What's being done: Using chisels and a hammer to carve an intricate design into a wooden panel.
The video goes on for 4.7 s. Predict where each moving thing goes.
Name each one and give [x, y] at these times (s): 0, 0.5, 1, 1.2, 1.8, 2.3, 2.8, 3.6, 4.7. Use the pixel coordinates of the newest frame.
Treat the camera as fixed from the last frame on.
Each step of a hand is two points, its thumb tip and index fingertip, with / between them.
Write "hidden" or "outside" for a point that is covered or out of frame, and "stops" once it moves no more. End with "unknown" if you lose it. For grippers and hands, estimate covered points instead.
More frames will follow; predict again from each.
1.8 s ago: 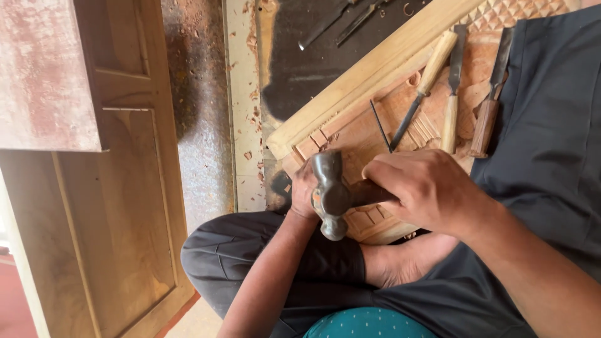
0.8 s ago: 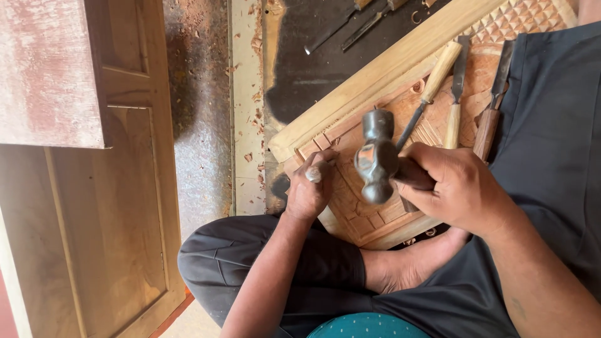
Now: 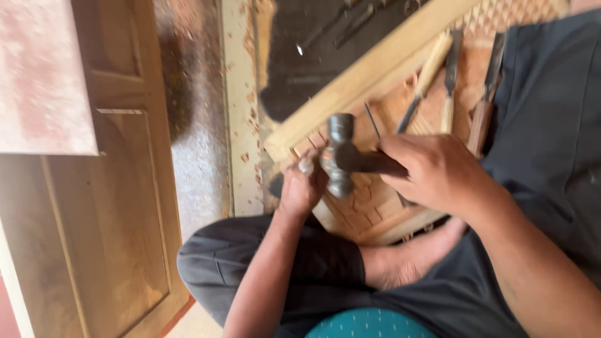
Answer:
ball-peen hammer: [357, 160] [370, 166] [353, 147] [478, 132] [580, 149] [575, 143] outside [526, 163] [427, 200]
narrow chisel with dark brown handle: [311, 161] [314, 159] [303, 136] [298, 125] [436, 97] [437, 101] stops
wide chisel with brown wooden handle: [488, 98] [488, 98] [488, 98] [488, 98] [488, 98] [488, 98] [491, 49] [310, 150] [322, 164]
left hand: [316, 169]/[324, 144] [322, 158]/[328, 150] [330, 164]/[330, 146] [310, 126]/[314, 119] [416, 133]/[410, 124] [461, 85]/[474, 76] [421, 53]/[422, 42] [325, 163]/[335, 151] [330, 163]/[336, 155]
right hand: [381, 168]/[390, 158] [378, 164]/[395, 169] [382, 158]/[385, 148] [465, 160]/[490, 153] [529, 169]/[540, 167] [525, 166]/[534, 165] [549, 182]/[567, 181] [483, 187]/[496, 180] [418, 209]/[419, 185]

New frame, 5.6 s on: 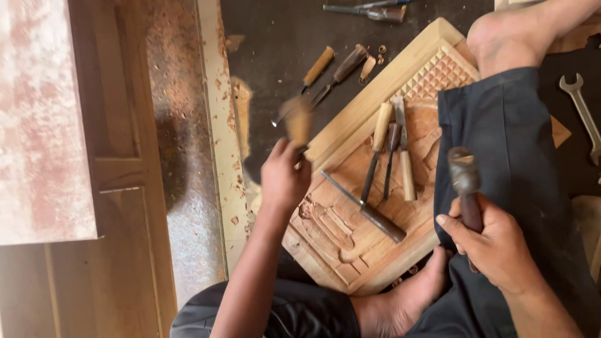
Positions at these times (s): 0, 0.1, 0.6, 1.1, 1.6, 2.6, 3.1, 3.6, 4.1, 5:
ball-peen hammer: [468, 192] [475, 187] [480, 195] [461, 213] [442, 242] [320, 242] [343, 263] [314, 247] [374, 228] [432, 239]
wide chisel with brown wooden handle: [298, 136] [335, 113] [346, 91] stops
chisel with yellow-brown handle: [304, 87] [304, 87] [286, 92] [294, 203] [302, 208] [308, 222] [310, 228] [294, 223] [275, 218] [318, 284]
left hand: [304, 156]/[305, 145] [318, 138]/[320, 129] [269, 120]/[270, 115] [308, 212]/[310, 205] [309, 220]/[315, 208] [311, 230]/[318, 212] [313, 225]/[319, 215] [315, 227]/[319, 218] [290, 206]/[295, 198] [339, 257]/[331, 260]
right hand: [442, 219]/[449, 218] [445, 214]/[452, 212] [448, 218]/[456, 213] [434, 239]/[440, 235] [417, 264]/[422, 261] [365, 238]/[354, 234] [350, 283]/[349, 256] [357, 237]/[350, 237] [384, 250]/[395, 243] [416, 259]/[426, 253]

